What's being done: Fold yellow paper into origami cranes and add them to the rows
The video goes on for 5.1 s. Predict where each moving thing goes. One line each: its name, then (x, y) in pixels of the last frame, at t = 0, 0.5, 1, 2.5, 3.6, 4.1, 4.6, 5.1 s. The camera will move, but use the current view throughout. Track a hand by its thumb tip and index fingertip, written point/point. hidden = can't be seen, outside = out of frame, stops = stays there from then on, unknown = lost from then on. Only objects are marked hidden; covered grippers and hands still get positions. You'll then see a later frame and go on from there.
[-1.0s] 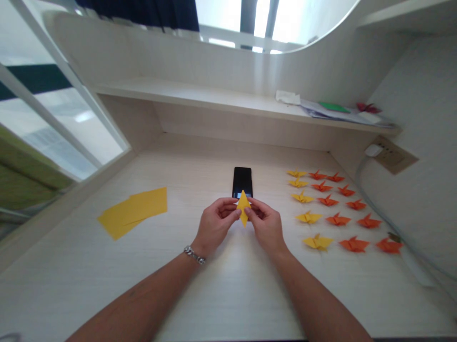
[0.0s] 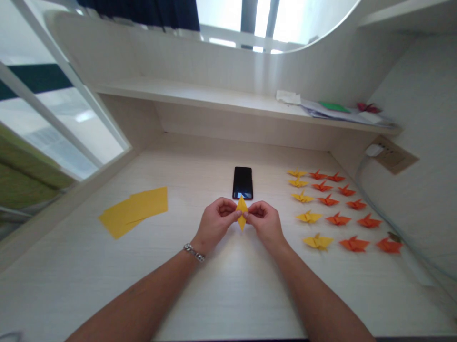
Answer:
left hand: (242, 213)/(237, 209) (245, 214)/(241, 203) (242, 211)/(242, 211) (242, 212)/(241, 208) (244, 217)/(243, 215) (243, 215)/(244, 213) (243, 216)/(243, 214) (241, 218)/(243, 217)

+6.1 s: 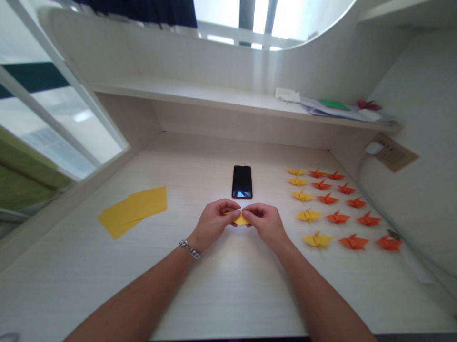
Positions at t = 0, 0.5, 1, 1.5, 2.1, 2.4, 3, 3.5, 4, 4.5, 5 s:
partly folded yellow origami paper: (241, 219) (241, 218) (242, 218) (242, 221) (240, 211) (242, 202) (241, 218) stops
right hand: (244, 214)/(243, 213) (246, 213)/(250, 210) (245, 214)/(247, 207) (245, 215)/(250, 211) (253, 208)/(248, 203) (245, 207)/(240, 202) (244, 214)/(241, 217) (243, 217)/(242, 213) stops

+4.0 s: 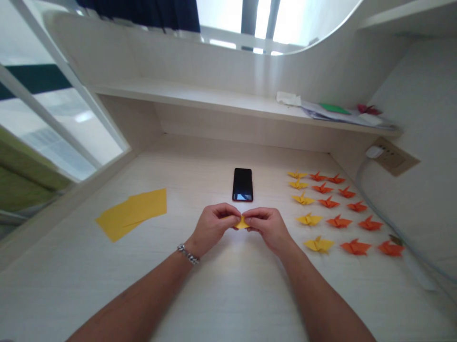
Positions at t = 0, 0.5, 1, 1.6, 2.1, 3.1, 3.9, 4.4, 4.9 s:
partly folded yellow origami paper: (242, 222) (243, 222) (243, 221) (242, 223) (242, 223) (240, 225) (241, 213) (245, 211) (240, 213)

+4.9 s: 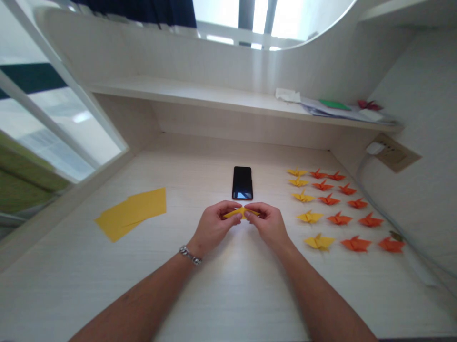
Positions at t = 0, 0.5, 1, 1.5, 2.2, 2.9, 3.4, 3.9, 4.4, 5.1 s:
partly folded yellow origami paper: (240, 212) (241, 213) (242, 222) (243, 222) (243, 222) (242, 222) (242, 221) (240, 205) (244, 213) (243, 223)
left hand: (243, 216)/(243, 208) (241, 217)/(242, 212) (243, 220)/(243, 219) (242, 220)/(244, 219) (243, 220)/(243, 216) (243, 219)/(237, 211) (240, 218)/(240, 206) (239, 213)/(242, 206) (240, 212)/(239, 203) (242, 220)/(244, 219)
right hand: (246, 214)/(245, 208) (245, 215)/(244, 211) (244, 221)/(242, 218) (245, 220)/(244, 216) (245, 218)/(245, 215) (244, 219)/(250, 211) (247, 216)/(248, 210) (244, 212)/(240, 205) (246, 211)/(246, 210) (245, 220)/(244, 216)

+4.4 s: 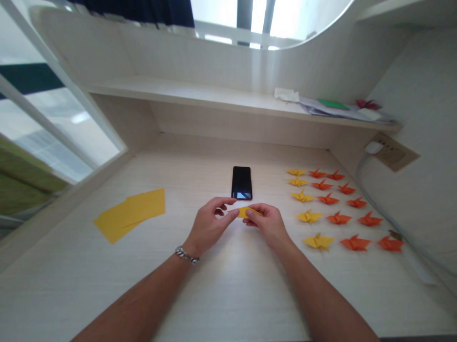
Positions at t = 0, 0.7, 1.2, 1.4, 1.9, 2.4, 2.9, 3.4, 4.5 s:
partly folded yellow origami paper: (243, 213) (242, 223) (242, 224) (242, 223) (241, 220) (242, 222) (242, 222) (240, 221) (245, 210)
left hand: (239, 212)/(238, 203) (241, 220)/(243, 219) (239, 220)/(242, 219) (241, 220)/(243, 219) (241, 217)/(243, 214) (243, 218)/(242, 215) (242, 219)/(239, 216) (242, 218)/(235, 213) (243, 216)/(240, 211)
right hand: (246, 211)/(246, 210) (244, 220)/(243, 216) (243, 220)/(243, 216) (245, 218)/(244, 215) (246, 218)/(243, 215) (244, 217)/(243, 216) (246, 218)/(244, 223) (246, 218)/(244, 223) (250, 209)/(249, 212)

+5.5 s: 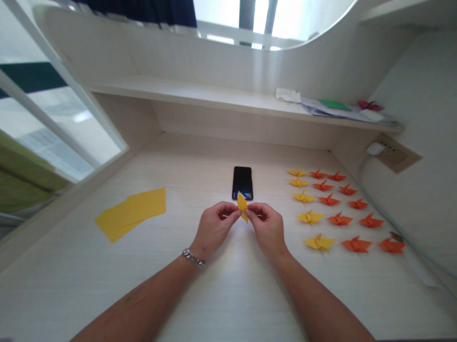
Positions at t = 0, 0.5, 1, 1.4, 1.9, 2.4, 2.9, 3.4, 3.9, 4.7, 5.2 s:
partly folded yellow origami paper: (243, 205) (243, 206) (243, 206) (243, 205) (244, 203) (243, 204) (247, 206) (246, 205) (246, 205) (242, 216) (243, 220)

